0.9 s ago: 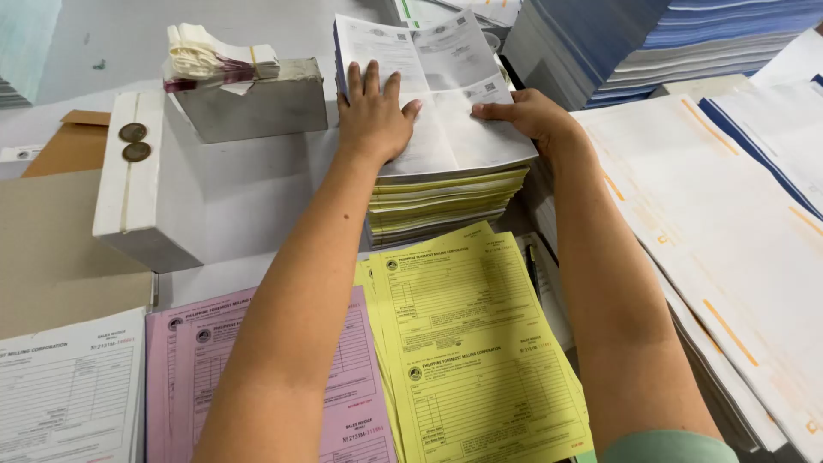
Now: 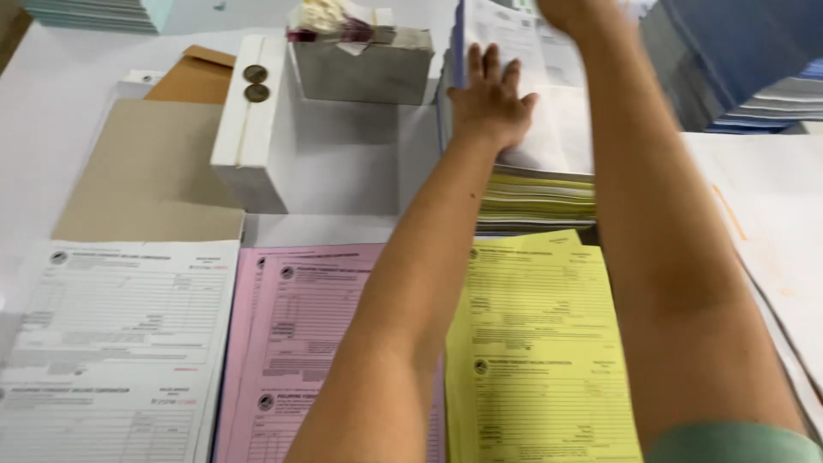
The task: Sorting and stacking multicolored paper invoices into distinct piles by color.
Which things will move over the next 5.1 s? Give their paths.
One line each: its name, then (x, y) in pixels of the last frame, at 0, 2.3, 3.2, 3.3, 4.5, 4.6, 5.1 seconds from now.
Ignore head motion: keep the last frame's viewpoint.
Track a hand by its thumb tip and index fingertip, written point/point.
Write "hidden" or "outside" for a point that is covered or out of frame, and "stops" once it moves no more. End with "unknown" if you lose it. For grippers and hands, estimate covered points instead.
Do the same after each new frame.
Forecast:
stack of yellow invoices: (540, 354) (540, 354) (540, 354) (540, 354) (526, 334) (526, 333) (525, 354)
right hand: (479, 57)/(490, 25) outside unknown

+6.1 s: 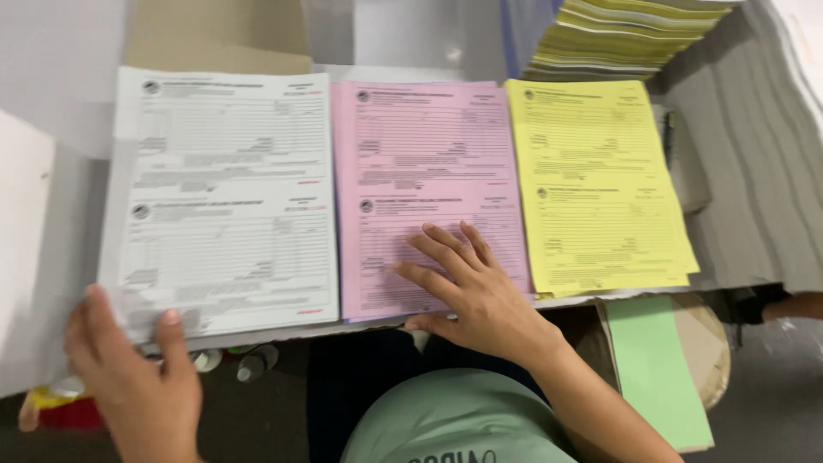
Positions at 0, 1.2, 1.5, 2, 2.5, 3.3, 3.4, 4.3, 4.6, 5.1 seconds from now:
left hand: (170, 320)/(87, 298) (408, 331)/(418, 291) (410, 331)/(417, 296) (504, 315)/(499, 270) (535, 317)/(528, 271) (518, 314)/(522, 269) (517, 314)/(522, 270) (522, 313)/(527, 273) (530, 382)/(545, 354) (413, 429)/(417, 403)
right hand: (409, 327)/(400, 266) (658, 247)/(686, 223) (645, 248)/(679, 220) (653, 242)/(684, 217) (657, 245)/(685, 220) (726, 239)/(718, 220) (731, 239)/(721, 221) (662, 181)/(653, 165) (676, 182)/(678, 171) (279, 317)/(286, 271)

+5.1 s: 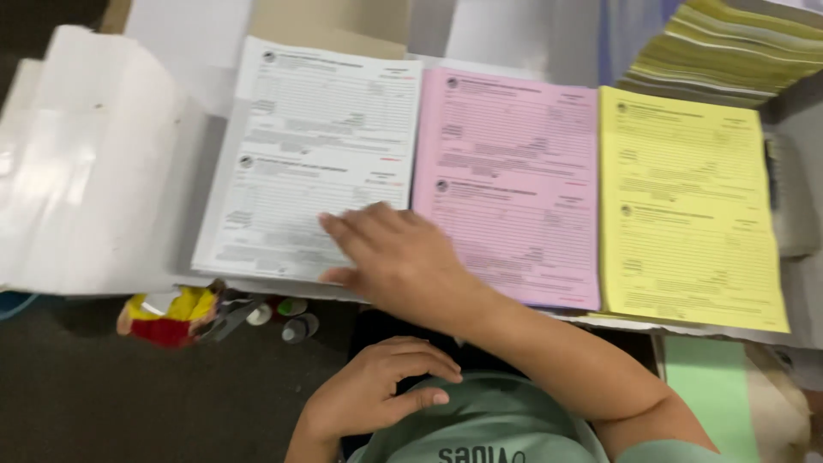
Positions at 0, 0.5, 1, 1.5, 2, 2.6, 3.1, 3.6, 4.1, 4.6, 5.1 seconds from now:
bundle of white, pink and yellow invoices: hidden (304, 168) (441, 171) (517, 181) (543, 212) (684, 193) (677, 191) (783, 196) (754, 147) (667, 179) (717, 194)
white invoice sheet: hidden hidden (276, 187) (293, 176) (295, 138) (501, 168) (489, 184) (521, 101) (600, 219) (582, 239) hidden
left hand: (448, 398)/(455, 376) (381, 385)/(391, 364) (293, 299)/(295, 268) (281, 296)/(283, 282) (277, 229)/(277, 207) (493, 288)/(493, 276) (480, 284)/(478, 274) (485, 217)/(482, 186) (661, 297)/(663, 280) (650, 282)/(650, 279) (438, 271)/(468, 249)
right hand: (342, 269)/(354, 227) (321, 277)/(321, 258) (473, 316)/(470, 279) (506, 295)/(511, 287) (596, 329)/(609, 312) (704, 302)/(711, 304) (708, 300)/(698, 287) (812, 264)/outside (750, 268)/(760, 274) (712, 306)/(692, 274) (733, 280)/(769, 247)

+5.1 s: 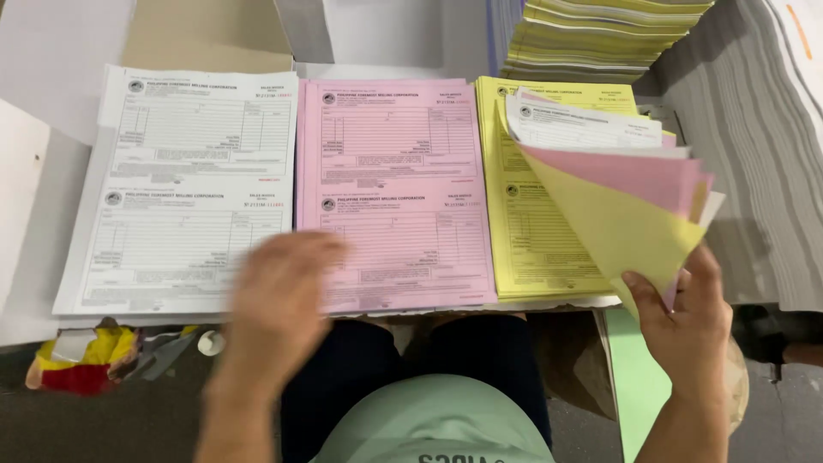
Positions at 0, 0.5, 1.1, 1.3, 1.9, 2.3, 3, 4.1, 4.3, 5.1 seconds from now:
bundle of white, pink and yellow invoices: (611, 186) (606, 174) (608, 179) (603, 175) (700, 172) (551, 140) (551, 160) hidden hidden hidden
white invoice sheet: (190, 190) (208, 189) (388, 155) (402, 166) (390, 117) (493, 237) (475, 232) hidden hidden hidden
white invoice sheet: hidden hidden (205, 180) (205, 180) (205, 180) (205, 180) (205, 180) (193, 182) (194, 194) (199, 157)
left hand: (330, 280)/(354, 256) (225, 305)/(220, 295) (413, 290)/(418, 263) (407, 294)/(412, 282) (382, 199)/(424, 159) (550, 288)/(551, 278) (557, 268)/(558, 268) (206, 308)/(208, 284) (213, 315)/(208, 285) (204, 237)/(193, 205)
right hand: (629, 271)/(659, 236) (627, 265)/(621, 254) (627, 268)/(626, 250) (628, 271)/(625, 253) (723, 254)/(717, 231) (589, 272)/(584, 257) (597, 303)/(587, 254) unknown

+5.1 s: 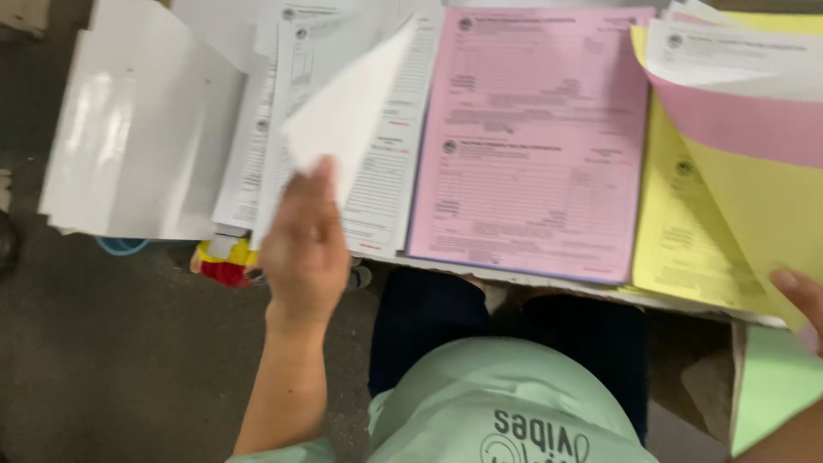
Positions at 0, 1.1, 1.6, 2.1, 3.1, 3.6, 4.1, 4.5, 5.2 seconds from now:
bundle of white, pink and yellow invoices: hidden (777, 170) outside (750, 145) hidden hidden (794, 154) (810, 190) (819, 184)
white invoice sheet: (334, 116) (499, 167) (458, 79) (619, 235) hidden hidden hidden hidden hidden
white invoice sheet: hidden (367, 144) (367, 144) (367, 144) (325, 162) (340, 160) (432, 123) (529, 172) (545, 147)
left hand: (333, 199)/(328, 168) (535, 269)/(529, 262) (484, 168)/(540, 143) (716, 292)/(725, 279) (343, 273)/(346, 241) (338, 252)/(341, 240) (446, 228)/(465, 200) (538, 286)/(538, 276) (520, 230)/(495, 223)

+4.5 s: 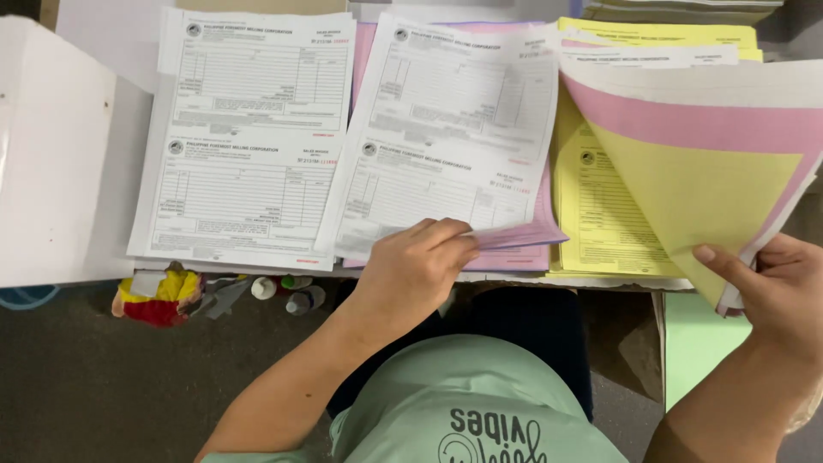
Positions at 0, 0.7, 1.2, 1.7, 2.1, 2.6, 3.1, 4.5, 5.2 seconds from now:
bundle of white, pink and yellow invoices: (688, 154) (692, 148) (772, 130) (699, 119) (644, 111) (640, 116) (627, 114) hidden (685, 115)
white invoice sheet: (444, 144) (454, 116) (536, 119) (618, 122) (568, 196) (550, 204) hidden hidden hidden
white invoice sheet: (244, 141) (244, 141) (244, 141) (244, 141) (244, 141) (244, 141) (244, 141) (231, 121) (364, 98)
pink invoice sheet: hidden hidden (479, 180) (482, 117) (467, 155) (429, 150) stops
left hand: (470, 260)/(470, 251) (445, 204)/(422, 201) (408, 122)/(370, 37) (629, 217)/(726, 208) (621, 259)/(620, 245) (632, 249)/(630, 244) (662, 277)/(665, 262) (252, 248)/(249, 232) (414, 243)/(435, 208)
right hand: (705, 249)/(710, 237) (718, 239)/(723, 227) (793, 229)/outside unknown

